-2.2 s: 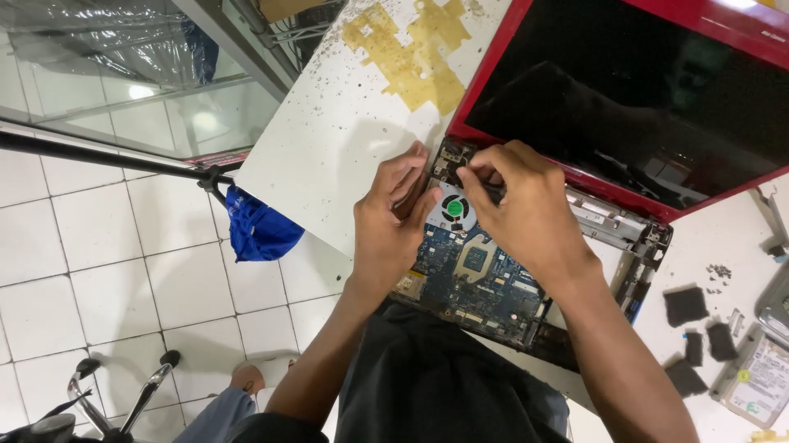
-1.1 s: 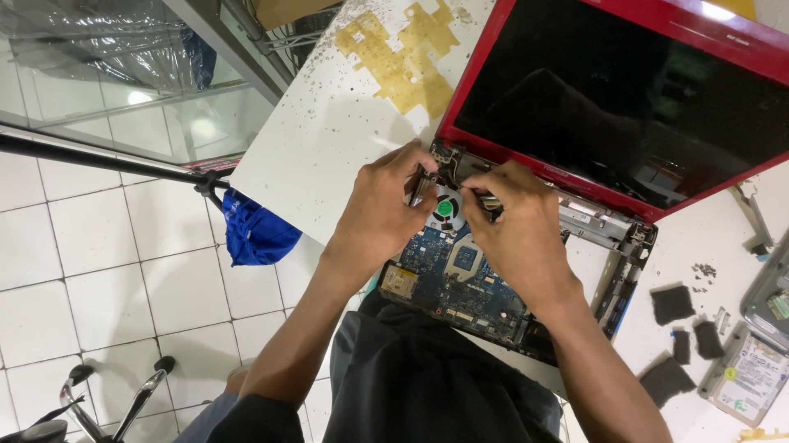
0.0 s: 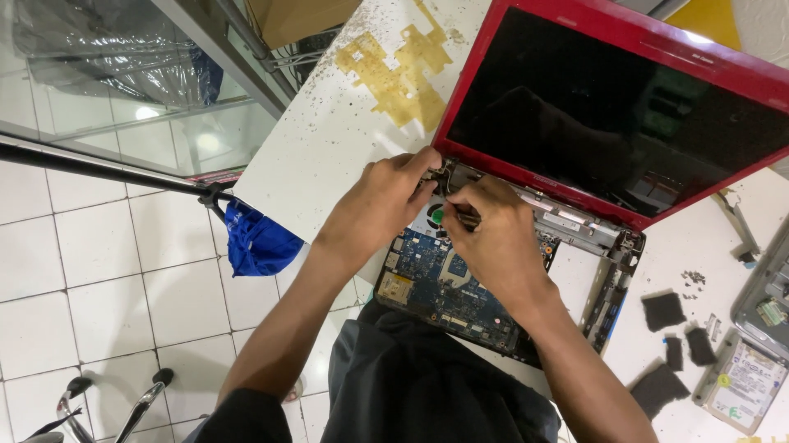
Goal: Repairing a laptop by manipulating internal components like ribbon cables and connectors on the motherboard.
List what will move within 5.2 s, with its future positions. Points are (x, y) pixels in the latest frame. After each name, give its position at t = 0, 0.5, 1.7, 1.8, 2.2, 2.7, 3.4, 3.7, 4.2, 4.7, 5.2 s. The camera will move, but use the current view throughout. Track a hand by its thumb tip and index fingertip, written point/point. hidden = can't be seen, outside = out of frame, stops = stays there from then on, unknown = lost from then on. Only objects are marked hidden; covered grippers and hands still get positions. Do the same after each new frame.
thin black and white laptop cable: (444, 187) (446, 188) (445, 187) (446, 187) (446, 188) (437, 181) (431, 170) (429, 172) (429, 177) (436, 180) (448, 184)
left hand: (428, 187)/(437, 164) (427, 185)/(447, 151) (434, 185)/(431, 175) (434, 186)/(433, 177) (431, 186)/(434, 175) (426, 187)/(421, 172) (429, 193)/(406, 163) (428, 191)/(406, 162) (430, 196)/(410, 163) (426, 197)/(423, 179) (403, 216)/(429, 178)
right hand: (448, 209)/(450, 205) (451, 206)/(457, 203) (456, 201)/(464, 203) (457, 201)/(463, 204) (455, 202)/(464, 203) (451, 193)/(445, 179) (434, 173)/(433, 172) (434, 175)/(431, 177) (435, 182)/(431, 178) (443, 193)/(449, 181) (464, 203)/(468, 198)

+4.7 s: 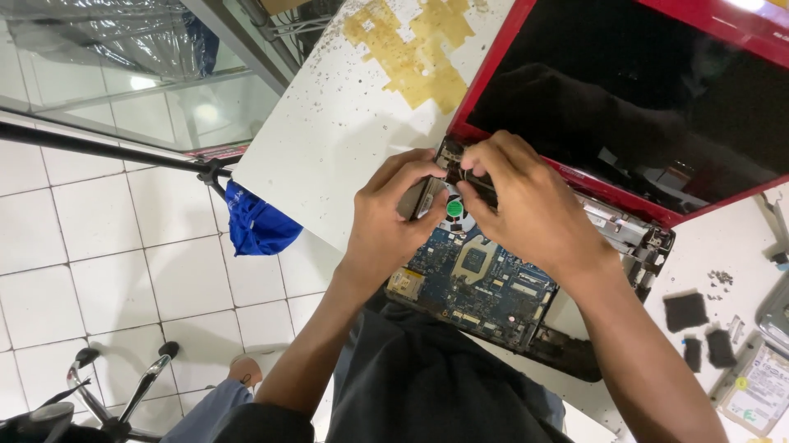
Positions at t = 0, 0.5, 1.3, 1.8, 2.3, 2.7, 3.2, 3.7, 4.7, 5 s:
thin black and white laptop cable: (457, 174) (468, 176) (457, 169) (454, 175) (457, 176) (453, 173) (455, 173) (452, 177) (438, 169) (436, 170)
left hand: (445, 192)/(444, 173) (416, 208)/(446, 168) (414, 198)/(430, 169) (440, 185)/(440, 170) (435, 187)/(440, 181) (440, 174)/(444, 166) (449, 180)/(449, 174) (447, 180)/(446, 181) (441, 215)/(421, 156) (441, 215)/(421, 155)
right hand: (463, 188)/(471, 175) (485, 199)/(490, 194) (459, 177)/(458, 175) (465, 180)/(461, 176) (472, 178)/(467, 180) (461, 171)/(459, 174) (458, 175)/(459, 180) (462, 177)/(457, 176) (448, 183)/(451, 184) (445, 183)/(447, 182)

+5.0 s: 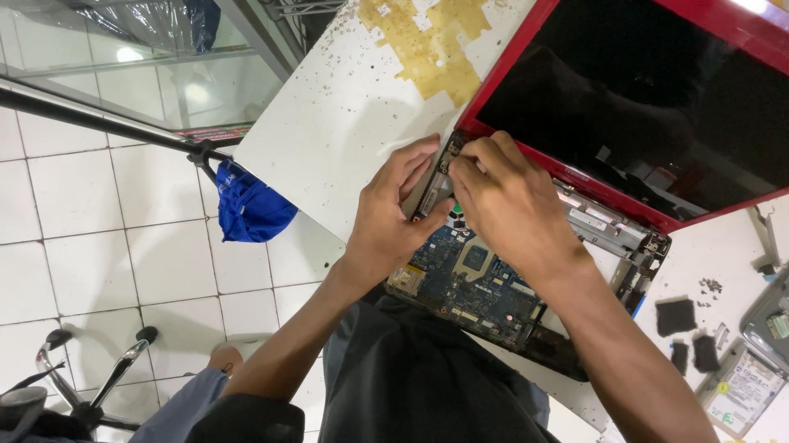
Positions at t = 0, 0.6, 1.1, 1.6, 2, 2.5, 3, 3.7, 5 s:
thin black and white laptop cable: (450, 161) (450, 165) (450, 162) (449, 162) (448, 165) (448, 165) (471, 170) (472, 173) (474, 161)
left hand: (454, 207)/(438, 145) (454, 207)/(438, 144) (454, 209)/(438, 146) (453, 208)/(437, 145) (453, 208)/(438, 147) (452, 206)/(438, 146) (455, 203)/(436, 149) (457, 204)/(441, 149) (459, 159)/(463, 132)
right hand: (458, 175)/(460, 174) (457, 172)/(460, 174) (462, 176)/(458, 172) (460, 176)/(462, 172) (452, 168)/(456, 173) (453, 168)/(457, 170) (490, 181)/(475, 171) (489, 192)/(489, 193) (474, 179)/(472, 174)

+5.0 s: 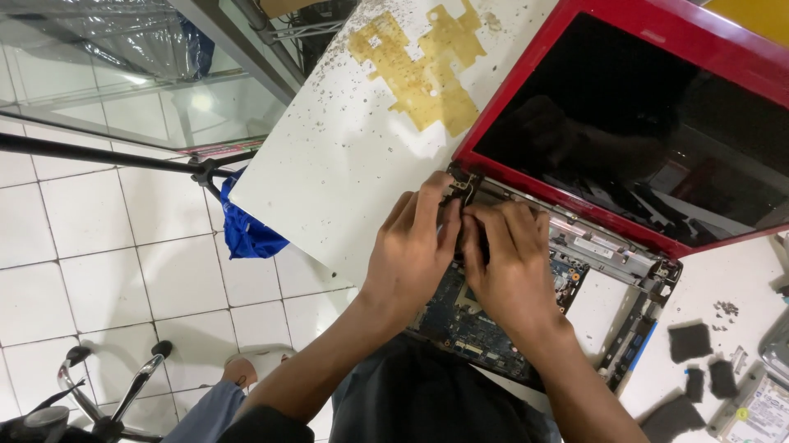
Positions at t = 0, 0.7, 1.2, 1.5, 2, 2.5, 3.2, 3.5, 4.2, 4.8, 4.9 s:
left hand: (451, 202)/(452, 179) (454, 203)/(447, 186) (458, 244)/(432, 186) (458, 242)/(433, 190) (461, 239)/(434, 190) (458, 239)/(431, 190) (458, 240)/(432, 192) (463, 241)/(432, 191) (461, 238)/(430, 190) (456, 242)/(430, 193) (455, 241)/(431, 191)
right hand: (468, 220)/(465, 215) (467, 217)/(466, 214) (457, 204)/(463, 205) (455, 202)/(461, 203) (454, 198)/(461, 202) (463, 214)/(454, 199) (457, 203)/(456, 204) (453, 202)/(458, 203) (452, 199)/(460, 197) (456, 206)/(452, 204) (459, 215)/(455, 207)

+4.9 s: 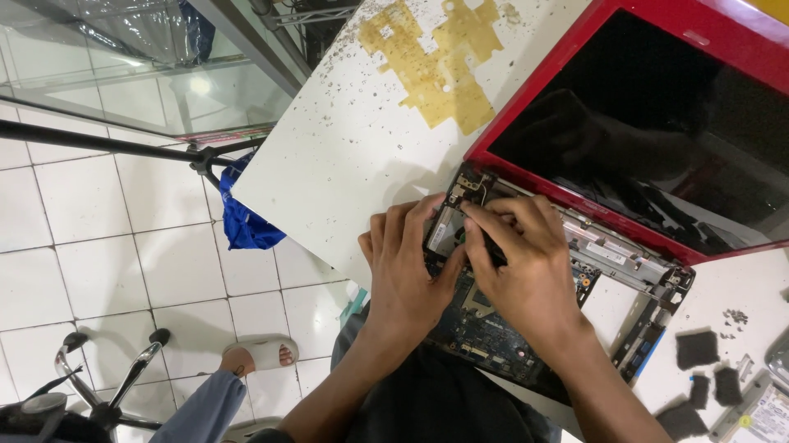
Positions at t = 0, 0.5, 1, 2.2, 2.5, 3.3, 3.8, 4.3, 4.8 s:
left hand: (466, 246)/(444, 195) (468, 243)/(445, 195) (468, 245)/(458, 215) (477, 256)/(459, 214) (469, 265)/(461, 211) (477, 261)/(459, 205) (479, 262)/(463, 207) (480, 255)/(458, 209) (483, 261)/(462, 210)
right hand: (472, 221)/(468, 212) (471, 235)/(465, 210) (478, 243)/(475, 205) (483, 245)/(485, 218) (491, 237)/(481, 214) (490, 235)/(477, 207) (485, 240)/(475, 206) (492, 242)/(482, 210) (495, 239)/(475, 210)

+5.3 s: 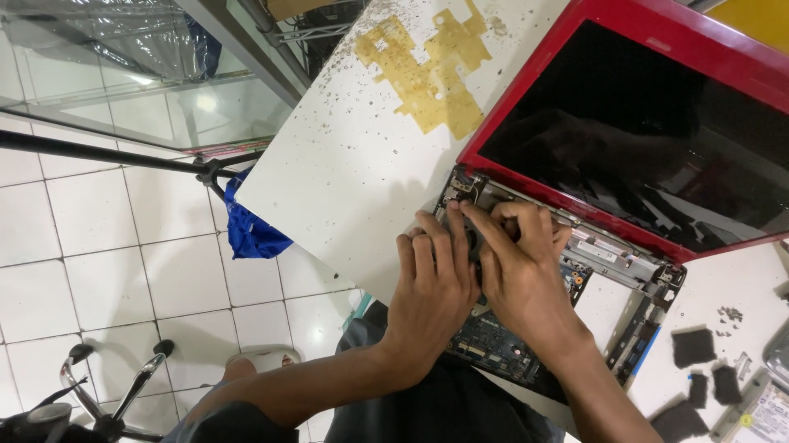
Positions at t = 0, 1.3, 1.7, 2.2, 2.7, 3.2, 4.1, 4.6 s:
thin black and white laptop cable: (466, 203) (469, 212) (478, 213) (499, 218) (495, 219) (498, 217) (498, 218) (492, 215)
left hand: (473, 253)/(450, 206) (473, 261)/(454, 211) (478, 264)/(468, 214) (491, 268)/(491, 219) (486, 271)/(489, 223) (489, 271)/(491, 219) (485, 271)/(495, 224) (481, 266)/(482, 221)
right hand: (483, 237)/(465, 205) (713, 345)/(707, 315) outside (699, 423)/(710, 416) (754, 400)/(764, 387) outside outside (788, 351)/outside

